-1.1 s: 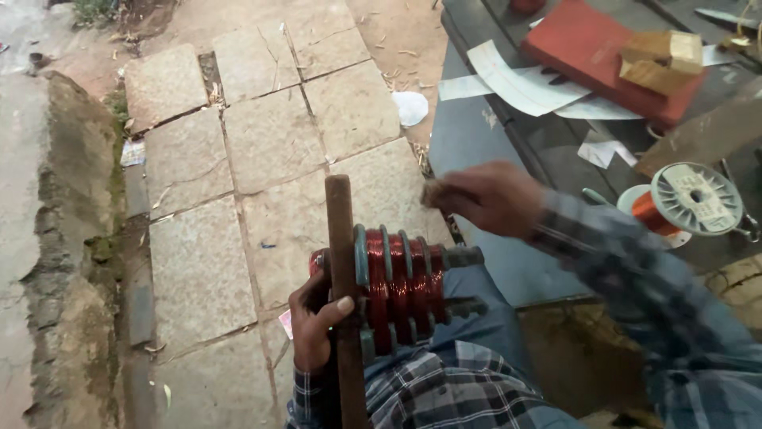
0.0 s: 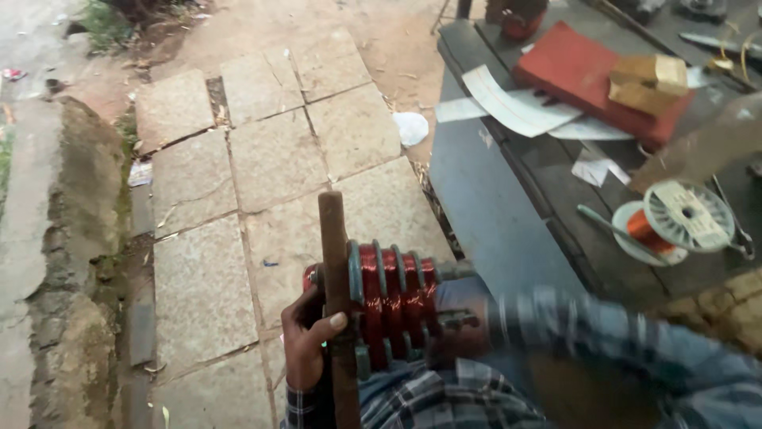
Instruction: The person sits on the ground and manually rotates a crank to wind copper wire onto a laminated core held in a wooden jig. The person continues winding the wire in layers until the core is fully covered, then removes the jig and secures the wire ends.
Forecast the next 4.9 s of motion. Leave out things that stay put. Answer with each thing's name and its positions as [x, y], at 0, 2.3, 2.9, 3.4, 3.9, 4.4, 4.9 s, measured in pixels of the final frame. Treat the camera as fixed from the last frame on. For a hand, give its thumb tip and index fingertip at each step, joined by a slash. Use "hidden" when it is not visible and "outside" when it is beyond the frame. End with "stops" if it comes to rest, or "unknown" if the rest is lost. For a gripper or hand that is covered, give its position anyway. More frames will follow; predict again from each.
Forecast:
wooden winding jig with copper coils: [370, 307] [376, 319] [373, 315] [375, 314] [379, 319] [387, 313] [383, 314]
small brown cloth pad: hidden [446, 222] hidden hidden [447, 230] [439, 238] hidden
left hand: [337, 319]/[342, 282] [343, 331]/[349, 289] [342, 326]/[349, 295] [342, 321]/[347, 288] [347, 325]/[354, 293] stops
right hand: [440, 329]/[422, 331] [456, 261]/[442, 262] [462, 362]/[453, 364] [477, 376]/[470, 383] [455, 286]/[449, 288] [441, 287]/[432, 287] [444, 332]/[436, 331]

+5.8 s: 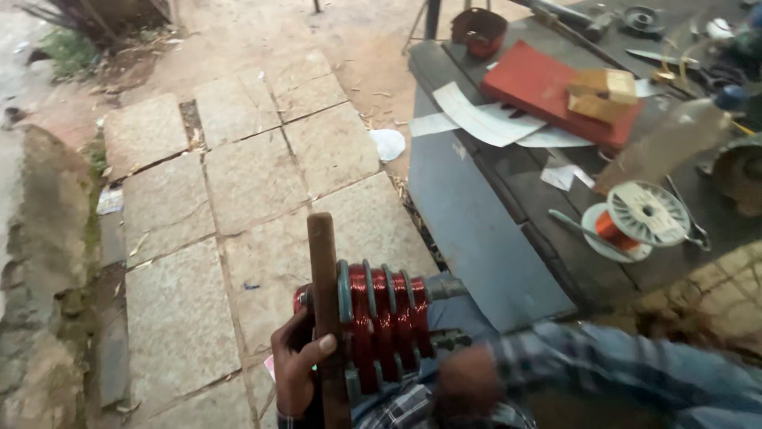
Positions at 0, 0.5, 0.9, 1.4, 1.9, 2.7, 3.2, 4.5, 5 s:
small brown cloth pad: hidden hidden hidden [443, 274] [418, 234] [435, 300] [447, 350] [424, 243] hidden
right hand: [451, 359]/[437, 364] [472, 389]/[461, 397] [462, 375]/[452, 378] [448, 310]/[441, 310] [430, 276]/[422, 278] [461, 359]/[446, 367] [479, 366]/[464, 363] [436, 282]/[417, 282] [430, 290]/[419, 286]

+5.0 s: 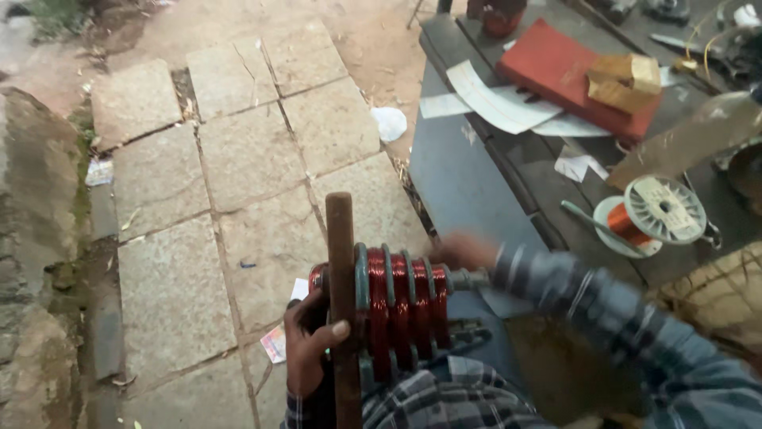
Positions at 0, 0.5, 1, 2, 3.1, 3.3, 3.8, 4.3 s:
wooden winding jig with copper coils: [375, 315] [373, 319] [373, 311] [370, 311] [365, 316] [364, 314] [358, 314] [373, 324]
small brown cloth pad: hidden hidden hidden [449, 238] [465, 331] [468, 351] [456, 424] [424, 206]
left hand: [339, 331]/[340, 290] [339, 330]/[344, 289] [336, 319]/[335, 286] [338, 323]/[345, 287] [332, 326]/[335, 289] [330, 331]/[333, 283] [321, 324]/[311, 292] [338, 336]/[340, 295]
right hand: [438, 284]/[428, 279] [448, 322]/[442, 324] [455, 351]/[449, 351] [459, 274]/[452, 270] [463, 416]/[459, 417] [504, 361]/[493, 359] [482, 416]/[470, 417] [422, 207]/[417, 215]

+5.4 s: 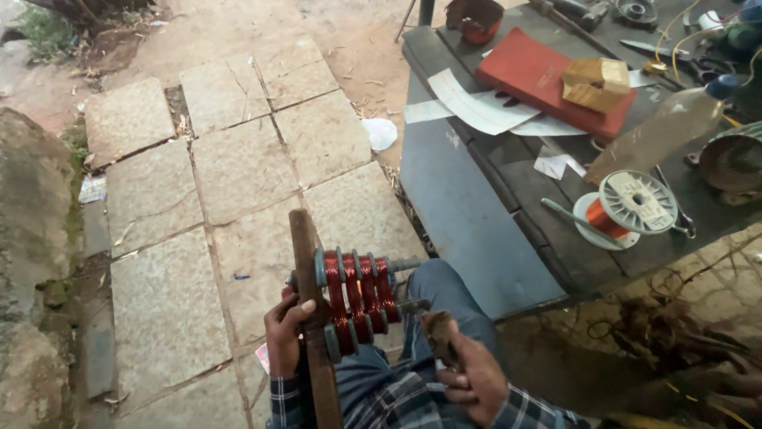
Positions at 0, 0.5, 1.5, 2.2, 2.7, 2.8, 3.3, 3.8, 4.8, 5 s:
wooden winding jig with copper coils: [337, 304] [330, 303] [313, 289] [347, 28] [383, 15] [352, 72] [297, 323] [307, 332] [306, 362] [300, 361]
small brown cloth pad: [438, 331] [396, 348] [385, 327] hidden hidden hidden hidden hidden hidden hidden
left hand: [305, 304]/[315, 295] [299, 305]/[305, 295] [280, 286]/[288, 279] [264, 52]/[242, 1] [264, 67]/[267, 2] [243, 152]/[260, 100] [275, 339]/[293, 334] [294, 353]/[305, 349] [296, 395]/[302, 393] [291, 399]/[303, 386]
right hand: [455, 321]/[444, 339] [391, 364]/[389, 361] [383, 288]/[387, 327] [476, 99]/[452, 76] outside [464, 10]/[442, 35] [323, 269]/[332, 281] [334, 281]/[338, 284] [321, 308]/[332, 319] [318, 310]/[326, 319]

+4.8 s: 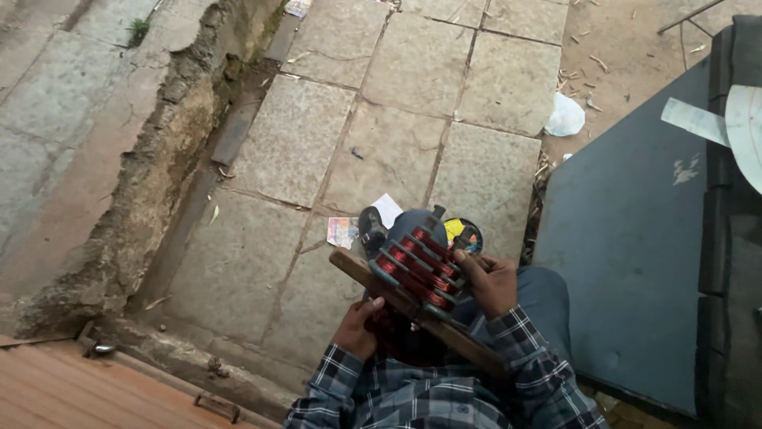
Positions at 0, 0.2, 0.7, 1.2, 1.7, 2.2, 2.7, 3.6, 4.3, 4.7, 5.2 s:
wooden winding jig with copper coils: [407, 284] [404, 279] [408, 279] [418, 289] [422, 305] [423, 306] [426, 306] [424, 305] [423, 303] [423, 308] [422, 310]
small brown cloth pad: hidden hidden hidden [471, 267] [468, 272] [474, 259] [528, 266] [584, 337] [661, 347] [669, 298] hidden
left hand: [377, 300]/[381, 302] [374, 301]/[386, 297] [367, 296]/[377, 302] [406, 255]/[405, 245] [433, 270]/[434, 263] [436, 270]/[434, 267] [434, 271]/[431, 271] stops
right hand: [460, 251]/[460, 268] [456, 252]/[454, 263] [458, 251]/[461, 267] [452, 261]/[461, 284] [448, 270]/[460, 291] [465, 266]/[473, 267] [527, 266]/[518, 260] [591, 335]/[589, 355] [676, 338]/[662, 338] [657, 279]/[660, 277] [422, 272]/[416, 253]

